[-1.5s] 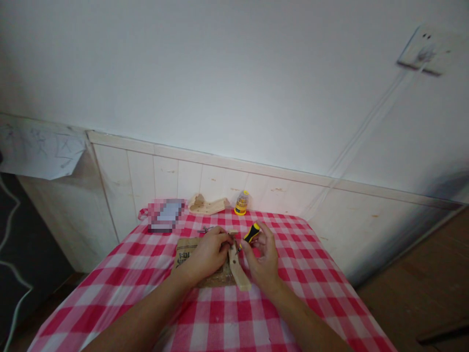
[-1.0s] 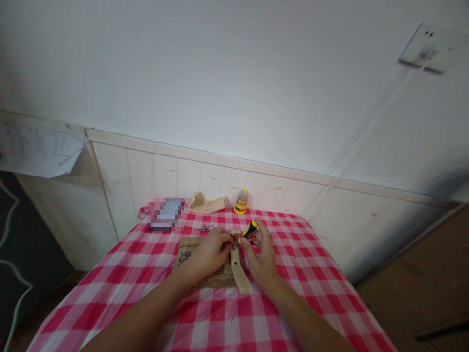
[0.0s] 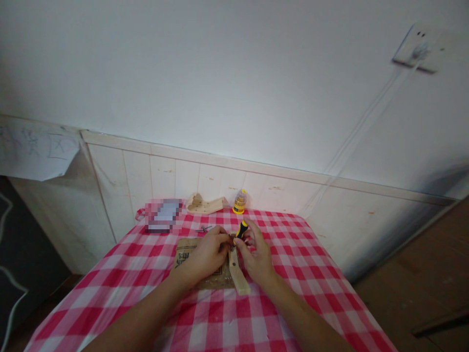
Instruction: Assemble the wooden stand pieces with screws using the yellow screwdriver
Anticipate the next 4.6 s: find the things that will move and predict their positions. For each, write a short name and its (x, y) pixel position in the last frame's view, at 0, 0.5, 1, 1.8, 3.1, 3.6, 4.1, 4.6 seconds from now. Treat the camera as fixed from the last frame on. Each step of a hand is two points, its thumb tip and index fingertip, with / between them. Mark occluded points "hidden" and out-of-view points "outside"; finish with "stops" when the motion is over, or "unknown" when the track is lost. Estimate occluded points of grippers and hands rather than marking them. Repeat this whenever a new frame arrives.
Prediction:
yellow and black screwdriver: (241, 231) (241, 232) (243, 235) (244, 243) (248, 234) (244, 231) (238, 233) (239, 231)
right hand: (238, 238)/(242, 218) (238, 238)/(242, 220) (239, 239)/(245, 223) (242, 250)/(245, 230) (244, 237)/(252, 221) (242, 238)/(247, 216) (239, 239)/(237, 218) (239, 238)/(239, 217)

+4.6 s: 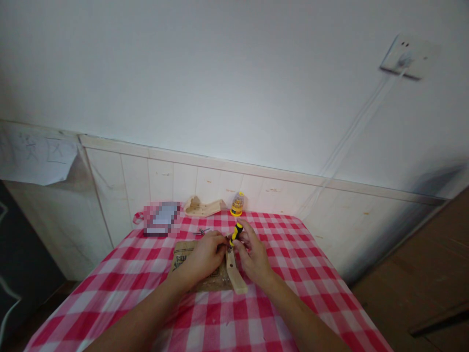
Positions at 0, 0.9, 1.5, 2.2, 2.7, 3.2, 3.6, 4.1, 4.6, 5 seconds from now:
yellow and black screwdriver: (236, 233) (238, 234) (245, 241) (241, 243) (242, 240) (241, 241) (241, 241) (246, 237) (241, 234) (240, 235)
right hand: (237, 240)/(236, 219) (235, 242)/(238, 223) (239, 246)/(246, 228) (235, 248)/(239, 228) (237, 248)/(241, 226) (238, 249)/(241, 228) (236, 248)/(241, 228) (241, 243)/(249, 225) (239, 240)/(243, 220) (240, 240)/(241, 220)

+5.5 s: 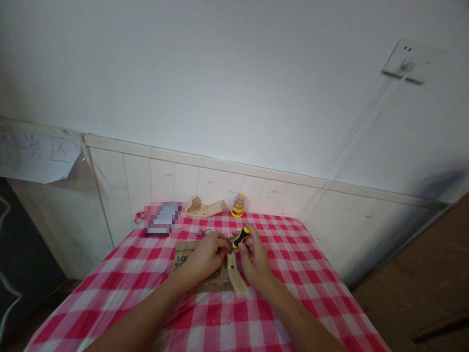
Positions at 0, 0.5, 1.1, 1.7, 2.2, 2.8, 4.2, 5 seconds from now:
right hand: (241, 242)/(243, 221) (237, 241)/(240, 223) (236, 241)/(244, 225) (242, 248)/(248, 228) (243, 251)/(243, 231) (240, 252)/(240, 232) (242, 240)/(246, 222) (242, 242)/(243, 223)

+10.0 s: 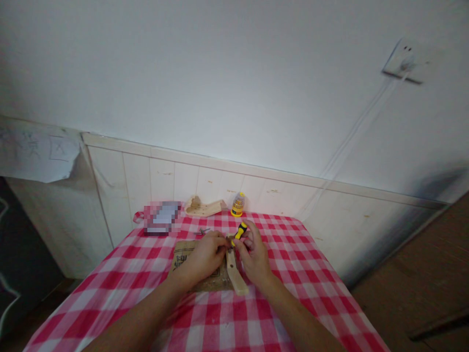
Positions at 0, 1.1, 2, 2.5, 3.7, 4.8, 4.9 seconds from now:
yellow and black screwdriver: (240, 233) (246, 240) (241, 243) (243, 242) (239, 235) (241, 236) (243, 236)
right hand: (237, 238)/(241, 220) (240, 243)/(247, 226) (239, 248)/(241, 228) (236, 246)/(242, 228) (239, 242)/(241, 221) stops

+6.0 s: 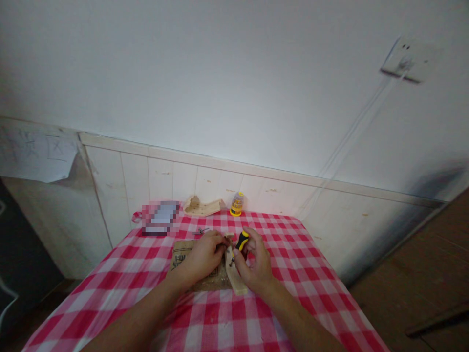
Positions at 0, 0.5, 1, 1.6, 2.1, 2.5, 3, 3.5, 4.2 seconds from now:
yellow and black screwdriver: (242, 242) (239, 243) (240, 243) (243, 243) (243, 234) (240, 234) (241, 233) (241, 234) (246, 239)
right hand: (237, 248)/(242, 227) (238, 250)/(239, 229) (236, 249)/(240, 229) (236, 248)/(242, 230) (238, 239)/(245, 222) (237, 240)/(241, 218) (235, 239)/(241, 220) (235, 239)/(241, 221) (240, 243)/(247, 226)

